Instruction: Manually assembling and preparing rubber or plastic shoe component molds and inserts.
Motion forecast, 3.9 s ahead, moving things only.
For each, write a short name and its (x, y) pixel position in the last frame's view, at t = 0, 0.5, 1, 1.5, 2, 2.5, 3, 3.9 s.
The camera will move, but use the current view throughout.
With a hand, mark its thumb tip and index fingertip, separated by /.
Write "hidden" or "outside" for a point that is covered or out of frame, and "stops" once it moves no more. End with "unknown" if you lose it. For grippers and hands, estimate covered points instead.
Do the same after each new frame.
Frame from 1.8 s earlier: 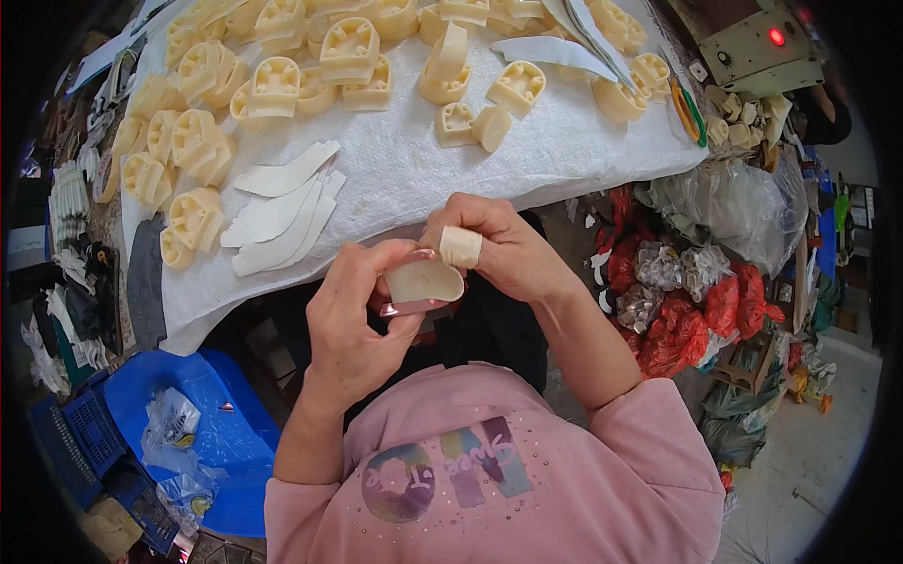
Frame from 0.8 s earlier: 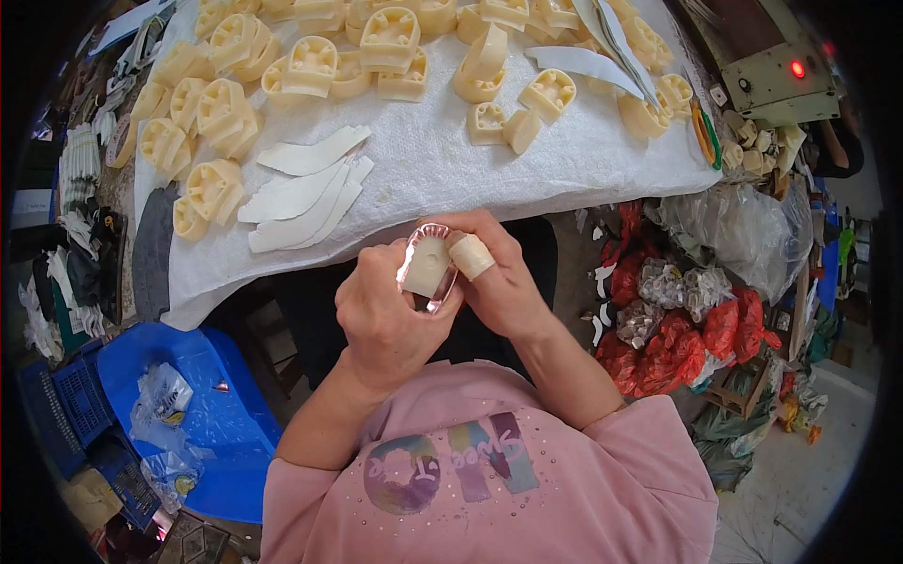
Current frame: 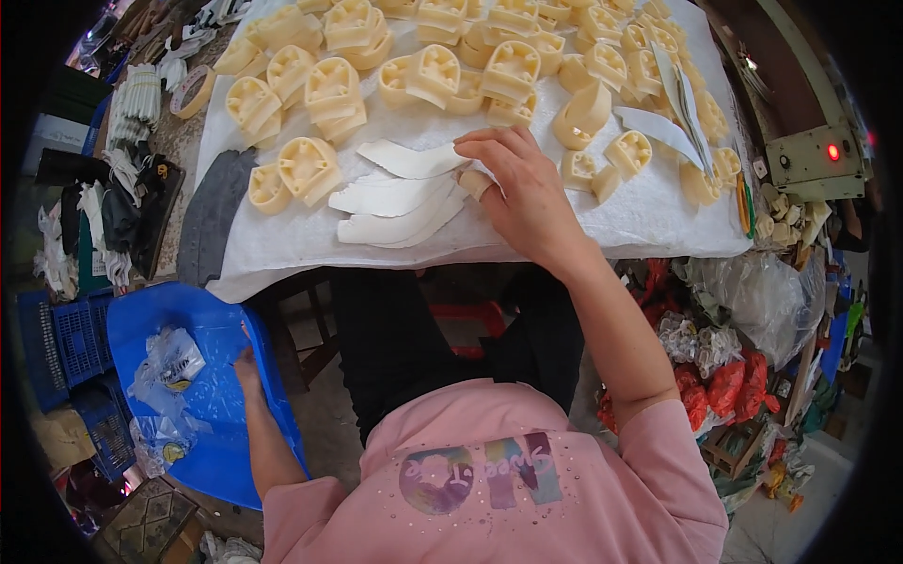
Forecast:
curved white-backed metallic pink strip: (413, 161) (410, 154) (462, 217) (536, 178) (521, 190) (490, 246) (493, 250) (517, 268)
small cream plastic heel block: (605, 183) (605, 183) (605, 183) (606, 197) (628, 226) (547, 279) (541, 268) (534, 271)
left hand: (250, 345)/(248, 346) (291, 282)/(287, 254) (469, 249)/(464, 201) (527, 172)/(546, 148) (515, 190)/(535, 174) (492, 265)/(527, 233) (498, 276)/(509, 227) (518, 276)/(517, 256)
right hand: (487, 181)/(466, 150) (467, 171)/(457, 167) (522, 240)/(528, 227) (590, 203)/(599, 183) (625, 241)/(639, 197) (547, 282)/(568, 265) (541, 275)/(562, 253) (540, 288)/(538, 270)

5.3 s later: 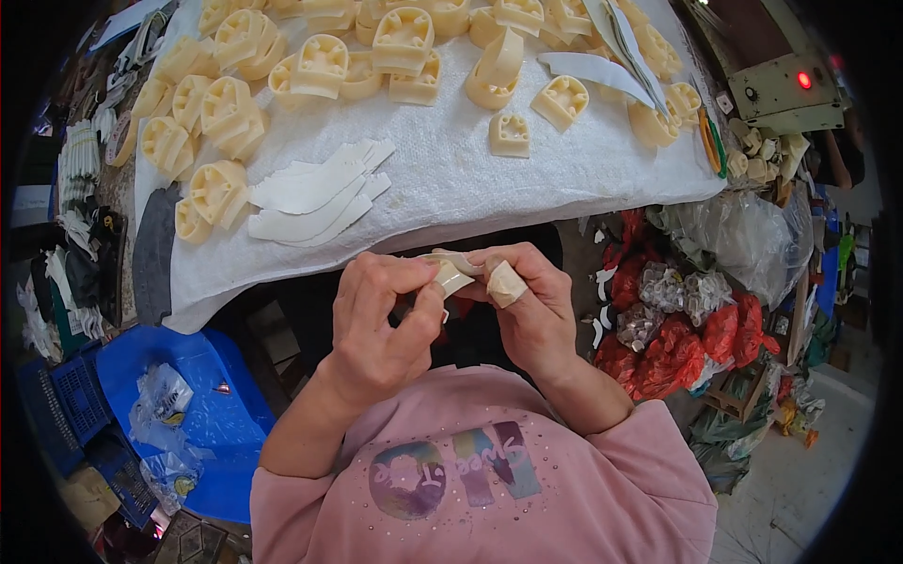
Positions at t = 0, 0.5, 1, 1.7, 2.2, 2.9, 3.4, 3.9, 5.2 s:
curved white-backed metallic pink strip: (451, 262) (451, 293) (461, 273) (453, 281) (448, 277) (463, 327) (426, 268) (437, 265) (421, 263)
small cream plastic heel block: (449, 278) (452, 302) (462, 282) (472, 293) (471, 274) (463, 317) (438, 275) (438, 271) (430, 278)
left hand: (433, 303)/(439, 292) (431, 303)/(427, 310) (444, 294)/(436, 288) (453, 286)/(439, 274) (412, 288)/(426, 206) (426, 302)/(430, 228) (412, 276)/(395, 207) (465, 297)/(412, 209) (446, 266)/(415, 246)
right hand: (501, 266)/(472, 256) (478, 264)/(454, 216) (459, 256)/(442, 209) (460, 288)/(469, 271) (466, 284)/(479, 212) (434, 290)/(423, 287) (450, 275)/(416, 235) (450, 265)/(444, 238) (447, 248)/(423, 228)

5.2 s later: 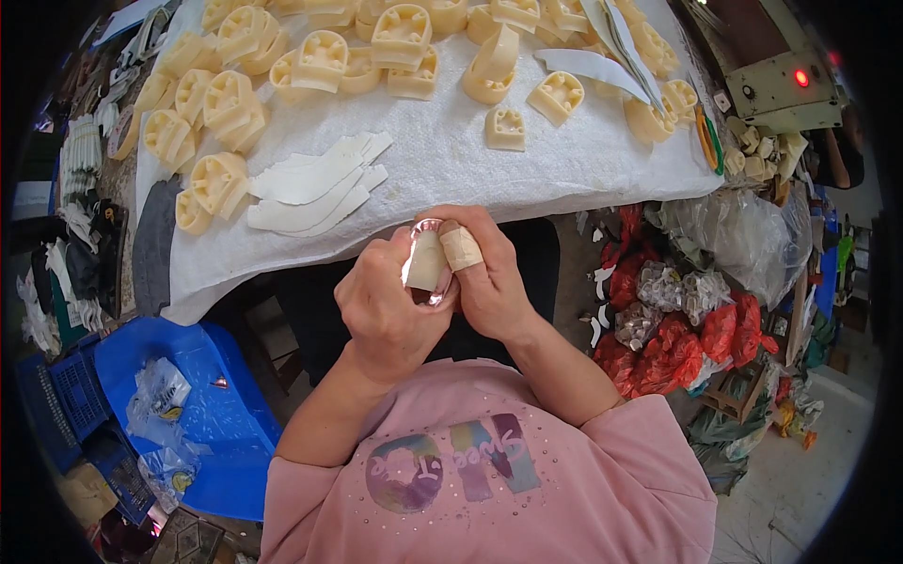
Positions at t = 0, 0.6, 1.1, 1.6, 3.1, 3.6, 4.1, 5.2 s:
curved white-backed metallic pink strip: (419, 247) (194, 359) (230, 370) (186, 389) hidden hidden hidden hidden
small cream plastic heel block: (427, 262) (194, 359) (230, 370) (187, 388) hidden hidden hidden hidden
curved white-backed metallic pink strip: (303, 180) (303, 180) (303, 180) (280, 202) (370, 229) (362, 211) (361, 228) (402, 249)
small cream plastic heel block: (505, 130) (505, 130) (505, 130) (505, 130) (505, 130) (524, 120) (429, 254) (420, 245)
left hand: (444, 255)/(414, 233) (199, 350)/(191, 350) (230, 370)/(214, 364) (294, 253)/(288, 240) (382, 250)/(408, 232) (361, 223)/(395, 203) (371, 242)/(408, 203) (395, 255)/(397, 239)
right hand: (445, 236)/(422, 217) (395, 188)/(387, 160) (400, 163)/(378, 142) (339, 191)/(333, 183) (438, 233)/(428, 214) (535, 149)/(524, 111) (443, 251)/(448, 232) (445, 281)/(442, 267)

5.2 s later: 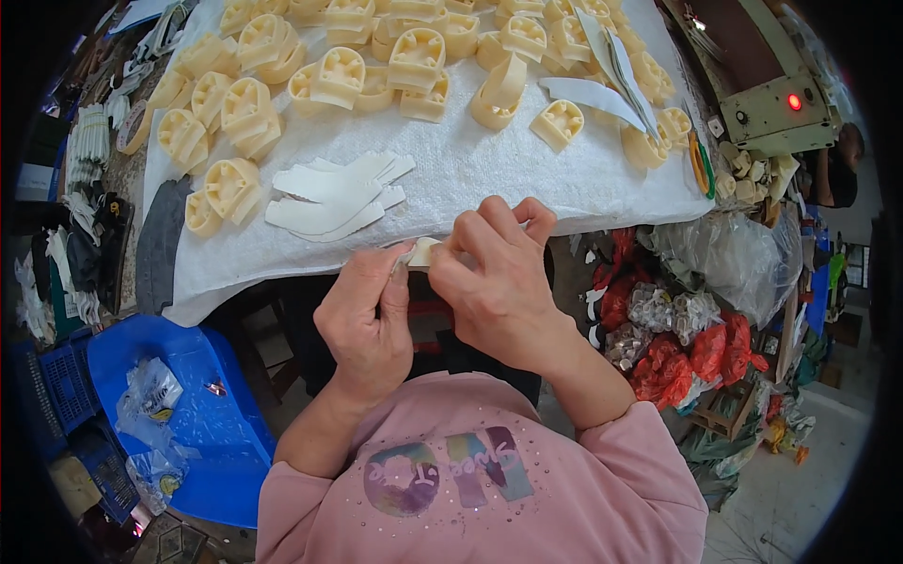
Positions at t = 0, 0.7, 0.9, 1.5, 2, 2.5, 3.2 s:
curved white-backed metallic pink strip: (411, 257) (434, 271) (432, 279) (456, 255) (448, 265) (454, 301) (444, 262)
small cream plastic heel block: (426, 254) (446, 279) (444, 288) (436, 285) (439, 267) (443, 297) (459, 284)
left hand: (401, 263)/(403, 248) (444, 270)/(428, 267) (446, 281)/(431, 276) (434, 301)/(424, 294) (422, 270)/(421, 271) (448, 300)/(438, 298) (452, 272)/(441, 262)
right hand: (447, 290)/(445, 276) (459, 289)/(441, 280) (450, 299)/(437, 282) (491, 256)/(473, 237) (467, 267)/(450, 250) (450, 278)/(436, 242) (460, 269)/(462, 252)

